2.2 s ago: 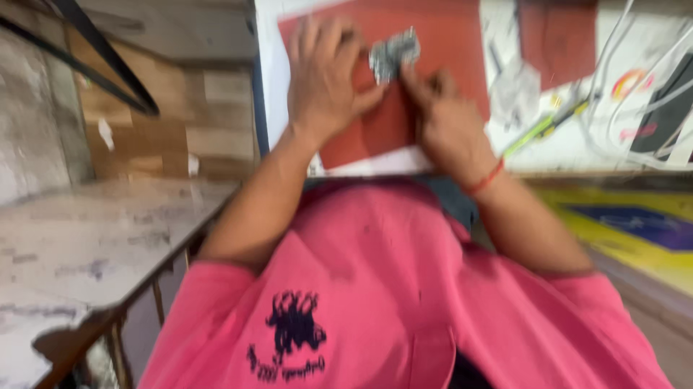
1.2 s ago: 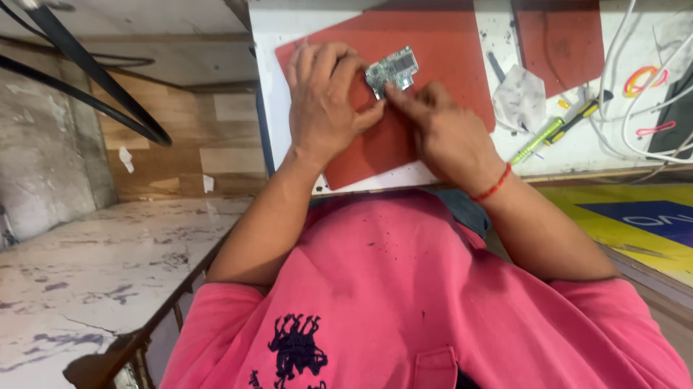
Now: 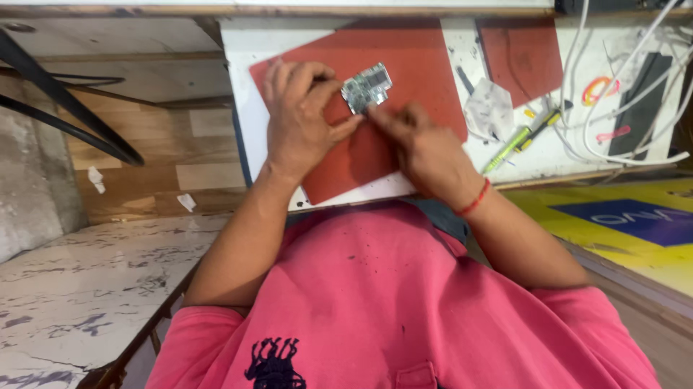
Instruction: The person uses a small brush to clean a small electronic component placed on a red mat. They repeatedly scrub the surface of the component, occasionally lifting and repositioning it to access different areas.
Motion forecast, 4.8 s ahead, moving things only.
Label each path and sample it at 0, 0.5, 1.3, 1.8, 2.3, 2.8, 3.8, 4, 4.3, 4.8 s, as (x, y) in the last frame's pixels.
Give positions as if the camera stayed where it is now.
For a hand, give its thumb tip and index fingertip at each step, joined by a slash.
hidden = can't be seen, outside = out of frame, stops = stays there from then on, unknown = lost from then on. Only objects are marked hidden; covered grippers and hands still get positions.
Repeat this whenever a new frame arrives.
small brush: (365, 104) (371, 99) (377, 90) (370, 73) (378, 77) (374, 69) (379, 66) (364, 99) (366, 91) (372, 97)

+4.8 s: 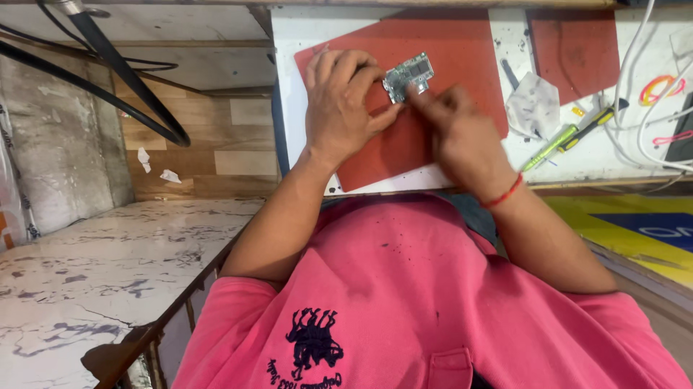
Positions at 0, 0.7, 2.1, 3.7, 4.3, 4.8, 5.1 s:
small brush: (408, 88) (402, 84) (423, 58) (410, 78) (398, 97) (393, 97) (407, 74)

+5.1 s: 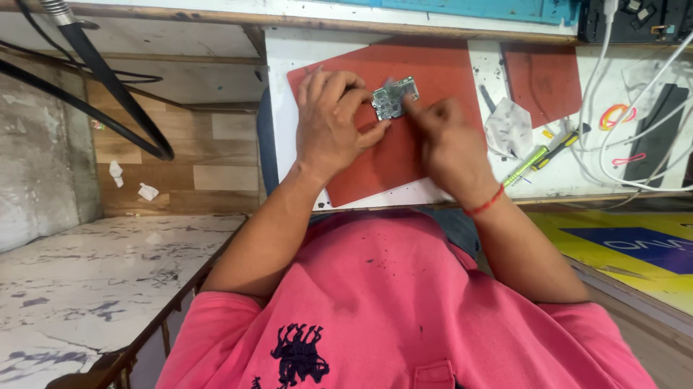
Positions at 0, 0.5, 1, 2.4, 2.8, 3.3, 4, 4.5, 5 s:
small brush: (401, 93) (405, 92) (406, 101) (409, 80) (393, 105) (395, 108) (403, 85) (413, 68) (410, 64)
left hand: (382, 122)/(366, 98) (386, 127)/(370, 93) (383, 118)/(369, 93) (385, 126)/(367, 97) (389, 126)/(370, 95) (394, 124)/(375, 92) (390, 119)/(368, 87) stops

